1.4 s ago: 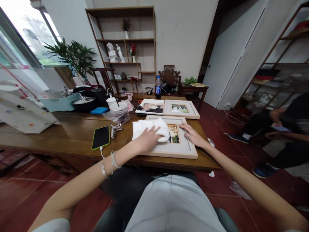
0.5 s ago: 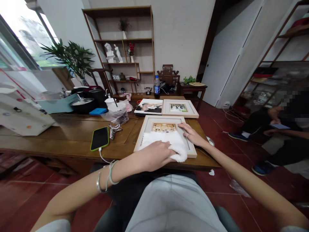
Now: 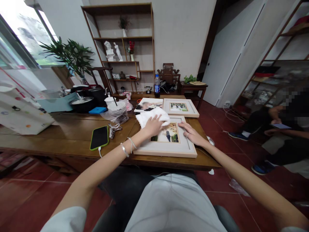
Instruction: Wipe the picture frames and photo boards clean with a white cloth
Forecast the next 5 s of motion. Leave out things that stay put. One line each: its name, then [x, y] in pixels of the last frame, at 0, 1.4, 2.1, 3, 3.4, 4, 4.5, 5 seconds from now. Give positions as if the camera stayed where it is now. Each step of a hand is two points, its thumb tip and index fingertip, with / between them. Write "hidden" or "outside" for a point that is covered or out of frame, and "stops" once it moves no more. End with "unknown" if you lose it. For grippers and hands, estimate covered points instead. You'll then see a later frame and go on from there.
white cloth: [152, 119] [163, 122] [172, 141] [164, 117] [143, 118] [154, 110] [155, 140] [147, 116]
left hand: [166, 127]/[165, 122] [170, 131]/[173, 129] [183, 151]/[181, 149] [168, 124]/[170, 125] [148, 123]/[150, 125] [158, 118]/[162, 118] [155, 150]/[161, 152] [156, 124]/[158, 120]

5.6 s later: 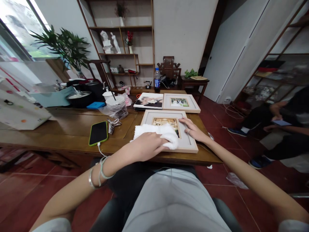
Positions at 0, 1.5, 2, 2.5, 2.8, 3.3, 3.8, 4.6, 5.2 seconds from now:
white cloth: [156, 137] [153, 115] [159, 127] [164, 126] [161, 110] [175, 144] [162, 120] [166, 131] [168, 112]
left hand: [169, 147]/[167, 145] [166, 125]/[166, 120] [171, 137]/[168, 137] [171, 138]/[172, 136] [167, 123]/[173, 119] [187, 159]/[183, 157] [174, 130]/[174, 126] [176, 141]/[175, 139] [169, 120]/[172, 120]

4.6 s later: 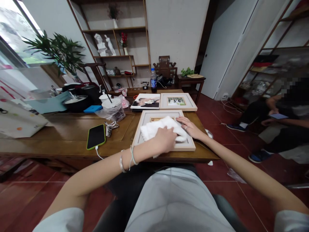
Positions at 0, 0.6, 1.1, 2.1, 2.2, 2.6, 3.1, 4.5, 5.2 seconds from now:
white cloth: [163, 130] [165, 111] [140, 112] [147, 110] [146, 112] [148, 139] [142, 112] [144, 112] [160, 132]
left hand: [173, 140]/[173, 138] [166, 119]/[169, 119] [140, 118]/[145, 118] [149, 119]/[156, 116] [148, 119]/[155, 117] [149, 152]/[158, 153] [153, 118]/[153, 114] [153, 117]/[156, 116] [167, 142]/[169, 145]

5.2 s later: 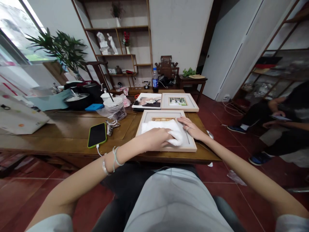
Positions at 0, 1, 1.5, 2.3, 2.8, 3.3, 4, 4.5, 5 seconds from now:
white cloth: [162, 132] [174, 140] [161, 116] [140, 111] [145, 134] [143, 113] [146, 125] [148, 111] [153, 116]
left hand: [169, 142]/[170, 145] [181, 152]/[185, 155] [167, 121]/[171, 120] [147, 115]/[147, 117] [145, 143]/[153, 146] [149, 118]/[154, 118] [155, 134]/[158, 135] [156, 118]/[157, 118] unknown

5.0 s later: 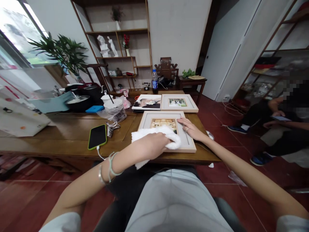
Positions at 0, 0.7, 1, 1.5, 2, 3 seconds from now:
white cloth: [153, 117] [161, 126] [170, 142] [165, 114] [167, 138] [133, 127]
right hand: [183, 127]/[177, 121] [183, 127]/[176, 121] [183, 127]/[176, 121] [183, 126]/[178, 118] [184, 126]/[181, 115] [183, 138]/[186, 125]

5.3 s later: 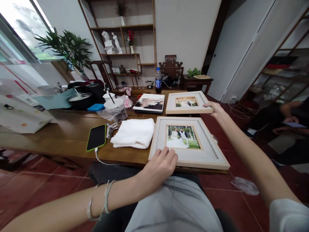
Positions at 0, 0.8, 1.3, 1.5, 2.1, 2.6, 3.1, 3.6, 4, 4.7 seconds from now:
white cloth: [135, 133] [135, 133] [135, 133] [135, 133] [131, 131] [138, 111] [147, 118] [145, 119] [138, 105] [144, 118]
light wooden picture frame with green garden wedding photo: [183, 137] [177, 132] [177, 132] [176, 132] [178, 132] [174, 133] [170, 134] [168, 133] stops
left hand: [168, 161]/[172, 160] [161, 153]/[167, 151] [164, 155]/[171, 148] [165, 156]/[171, 149] [138, 139]/[141, 140] [134, 122]/[139, 115] [147, 124]/[154, 121] [149, 126]/[152, 127] [144, 116]/[150, 112] [152, 124]/[153, 124]

